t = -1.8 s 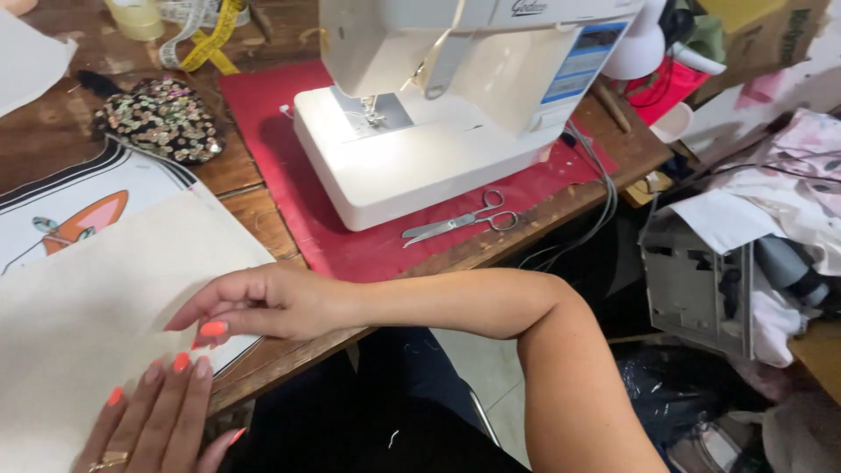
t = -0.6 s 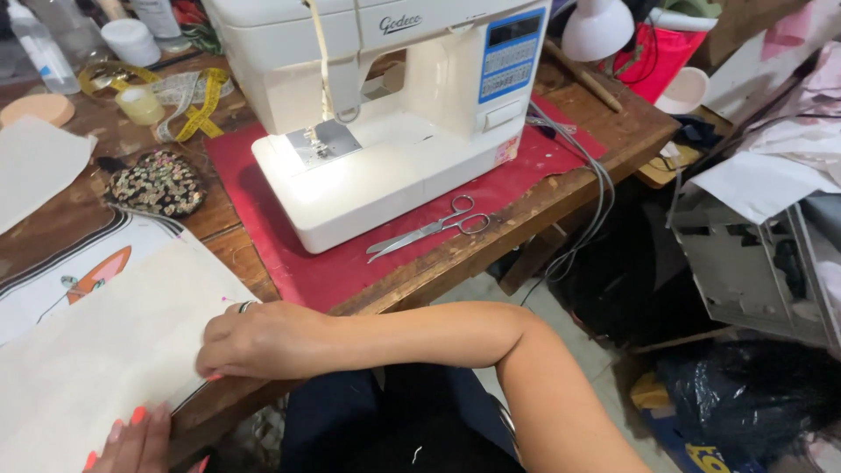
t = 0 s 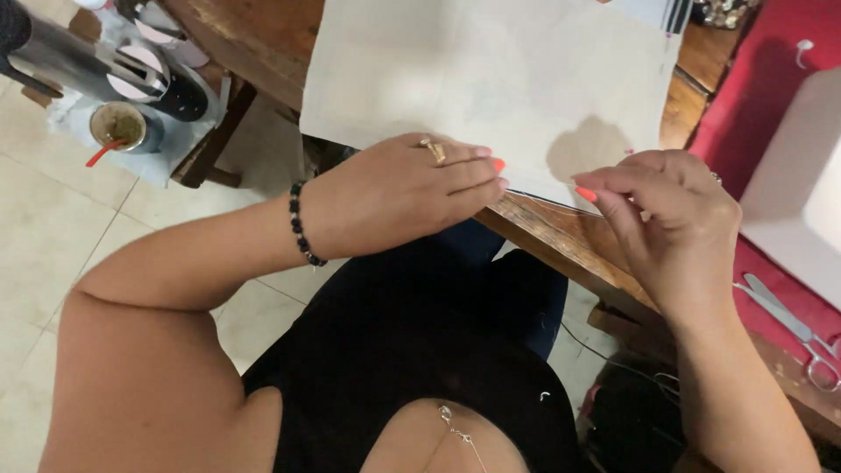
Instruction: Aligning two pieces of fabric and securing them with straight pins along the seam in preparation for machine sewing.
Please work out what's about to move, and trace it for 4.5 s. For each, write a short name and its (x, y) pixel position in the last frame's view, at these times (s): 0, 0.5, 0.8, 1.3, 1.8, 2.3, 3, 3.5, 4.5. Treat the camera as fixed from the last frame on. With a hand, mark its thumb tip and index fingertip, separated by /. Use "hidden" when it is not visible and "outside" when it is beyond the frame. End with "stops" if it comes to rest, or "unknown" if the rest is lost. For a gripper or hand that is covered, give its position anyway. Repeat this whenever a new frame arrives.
cream fabric piece with rounded corner: (493, 85) (480, 87) (472, 93) (474, 92) (475, 91) (469, 98) (432, 113) (423, 116) (437, 132)
fox print fabric with striped border: (664, 13) (664, 13) (664, 13) (641, 12) (636, 15) (622, 14) (562, 21) (552, 16) (564, 30)
red-headed straight pin: hidden hidden hidden hidden hidden (553, 187) (468, 180) (465, 192) (464, 202)
left hand: (455, 198)/(498, 187) (463, 188)/(519, 177) (490, 189)/(510, 182) (511, 154)/(508, 167) (522, 168)/(524, 173) (502, 176)/(506, 184) (444, 197)/(452, 240) (453, 203)/(448, 236) (447, 222)/(448, 235)
right hand: (591, 189)/(587, 179) (558, 183)/(560, 171) (583, 187)/(588, 172) (575, 211)/(568, 203) (550, 199)/(554, 198) (591, 198)/(575, 187) (517, 162)/(487, 171) (529, 148)/(479, 179) (492, 194)/(481, 193)

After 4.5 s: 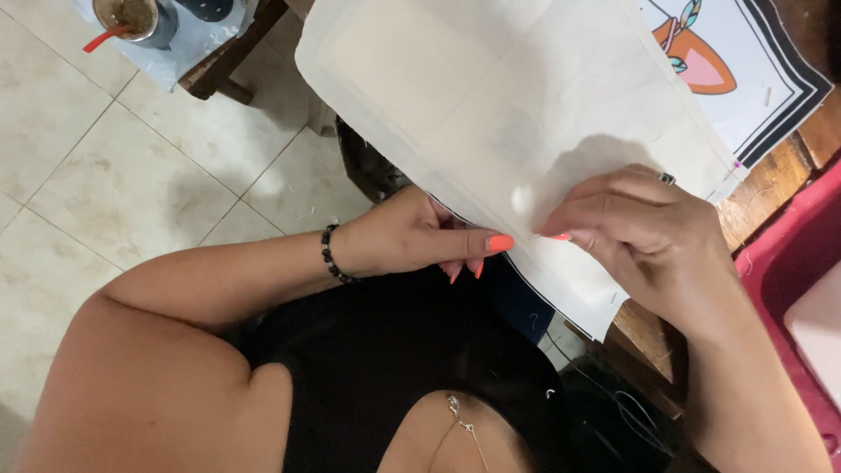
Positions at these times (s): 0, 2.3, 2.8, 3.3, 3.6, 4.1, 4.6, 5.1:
cream fabric piece with rounded corner: (519, 138) (576, 43) (564, 59) (574, 50) (548, 39) (539, 47) (554, 58) (532, 45)
fox print fabric with striped border: (729, 66) outside outside outside outside outside outside outside
red-headed straight pin: (535, 235) (668, 150) stops
left hand: (501, 245)/(493, 254) (404, 128)/(407, 188) (401, 127)/(407, 193) (375, 93)/(409, 137) (379, 120)/(410, 146) (389, 128)/(406, 164) (391, 130)/(418, 149) (381, 127)/(397, 149)

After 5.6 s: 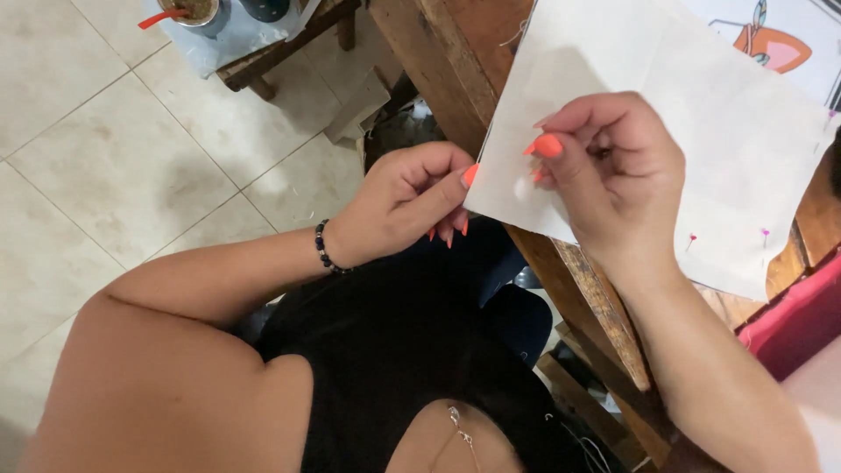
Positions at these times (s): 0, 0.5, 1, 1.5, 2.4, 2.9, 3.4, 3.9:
cream fabric piece with rounded corner: (683, 138) (665, 113) (667, 126) (669, 130) (677, 140) (693, 148) (693, 258) (754, 277)
fox print fabric with striped border: (773, 42) (779, 40) (775, 38) (780, 28) (787, 43) (775, 29) (632, 81) (635, 101)
red-headed straight pin: hidden (557, 145) (532, 190) (517, 193) (510, 200) (553, 252) (595, 304) (637, 354)
left hand: (473, 176)/(473, 201) (532, 215)/(517, 224) (518, 208)/(505, 227) (517, 216)/(509, 226) (512, 216)/(520, 217) (504, 219)/(448, 271) (505, 208)/(452, 253) (537, 272)/(484, 313)
right hand: (545, 138)/(556, 132) (578, 140)/(584, 134) (547, 175)/(562, 174) (528, 183)/(540, 178) (518, 189)/(540, 196) (523, 265)/(556, 203) (623, 379)/(609, 370) (683, 367)/(700, 354)

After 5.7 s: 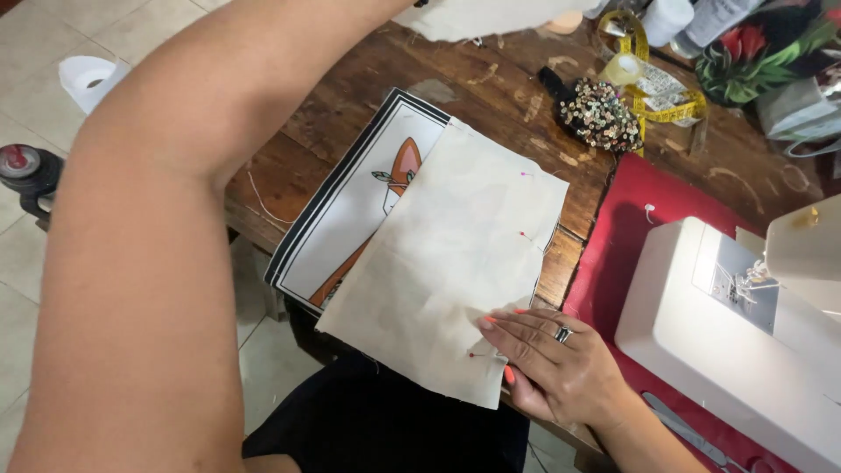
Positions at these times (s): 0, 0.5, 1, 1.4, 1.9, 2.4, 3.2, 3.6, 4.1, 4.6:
cream fabric piece with rounded corner: (447, 256) (484, 315) stops
cream fabric piece with hemmed edge: hidden hidden hidden (350, 226) (365, 216) (377, 233) (375, 229) (369, 235) (371, 277) (362, 252)
right hand: (514, 363)/(484, 331) (543, 230)/(579, 169) (502, 138)/(480, 104) (469, 208)/(427, 174) (463, 206)/(437, 178) (470, 212)/(433, 175) (476, 216)/(434, 176) (459, 205)/(434, 176) (467, 209)/(435, 179) (450, 201)/(429, 159)

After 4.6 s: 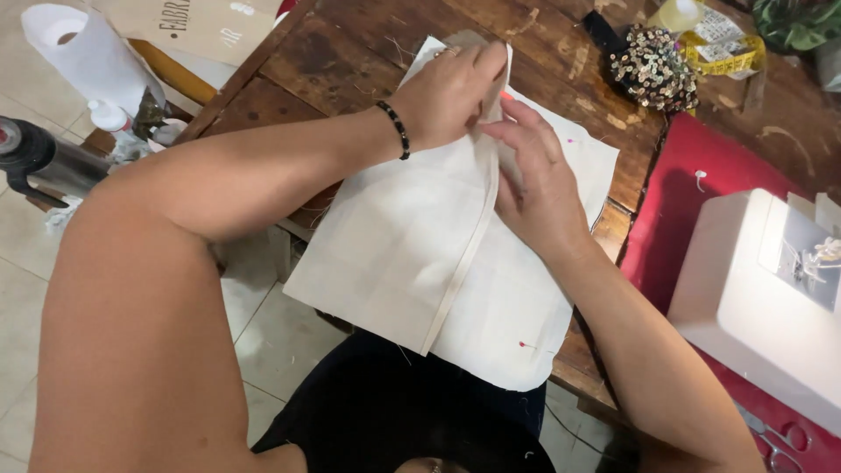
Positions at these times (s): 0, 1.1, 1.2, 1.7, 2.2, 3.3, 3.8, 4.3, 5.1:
cream fabric piece with rounded corner: (513, 296) (513, 296) (513, 296) (513, 296) (510, 288) (519, 274) stops
cream fabric piece with hemmed edge: (401, 230) (408, 224) (410, 225) (410, 218) (410, 224) (411, 211) (407, 207) (413, 210) (415, 210)
left hand: (474, 98)/(490, 85) (462, 94)/(467, 77) (467, 94)/(468, 77) (476, 104)/(493, 51) (491, 108)/(499, 107) (502, 118)/(494, 81) (501, 94)/(503, 85) (507, 85)/(499, 82) (503, 86)/(501, 81)
right hand: (497, 173)/(480, 128) (486, 70)/(485, 73) (489, 59)/(488, 65) (570, 48)/(574, 47) (524, 141)/(516, 121) (542, 67)/(543, 76) (537, 72)/(544, 87) (522, 72)/(531, 86) (506, 90)/(510, 96)

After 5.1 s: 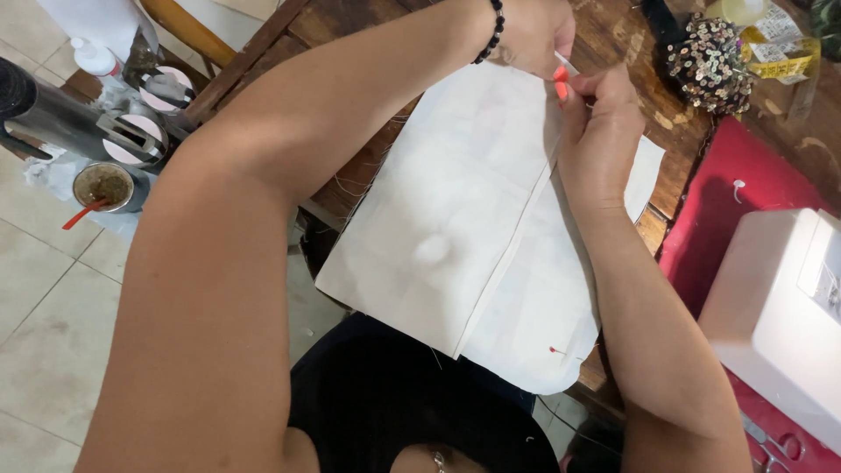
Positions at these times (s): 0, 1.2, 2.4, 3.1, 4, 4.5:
cream fabric piece with rounded corner: (545, 282) (542, 276) (537, 269) (534, 275) (554, 257) (555, 257)
cream fabric piece with hemmed edge: (447, 204) (436, 205) (430, 195) (432, 184) (439, 182) (441, 184)
left hand: (557, 75)/(553, 68) (559, 68)/(561, 71) (554, 62)/(552, 67) (477, 21)/outside (482, 23)/(492, 4) (483, 20)/(491, 4)
right hand: (570, 84)/(576, 92) (541, 108)/(551, 118) (576, 79)/(587, 88) (576, 80)/(582, 86) (762, 20)/(761, 3) (743, 51)/(738, 40)

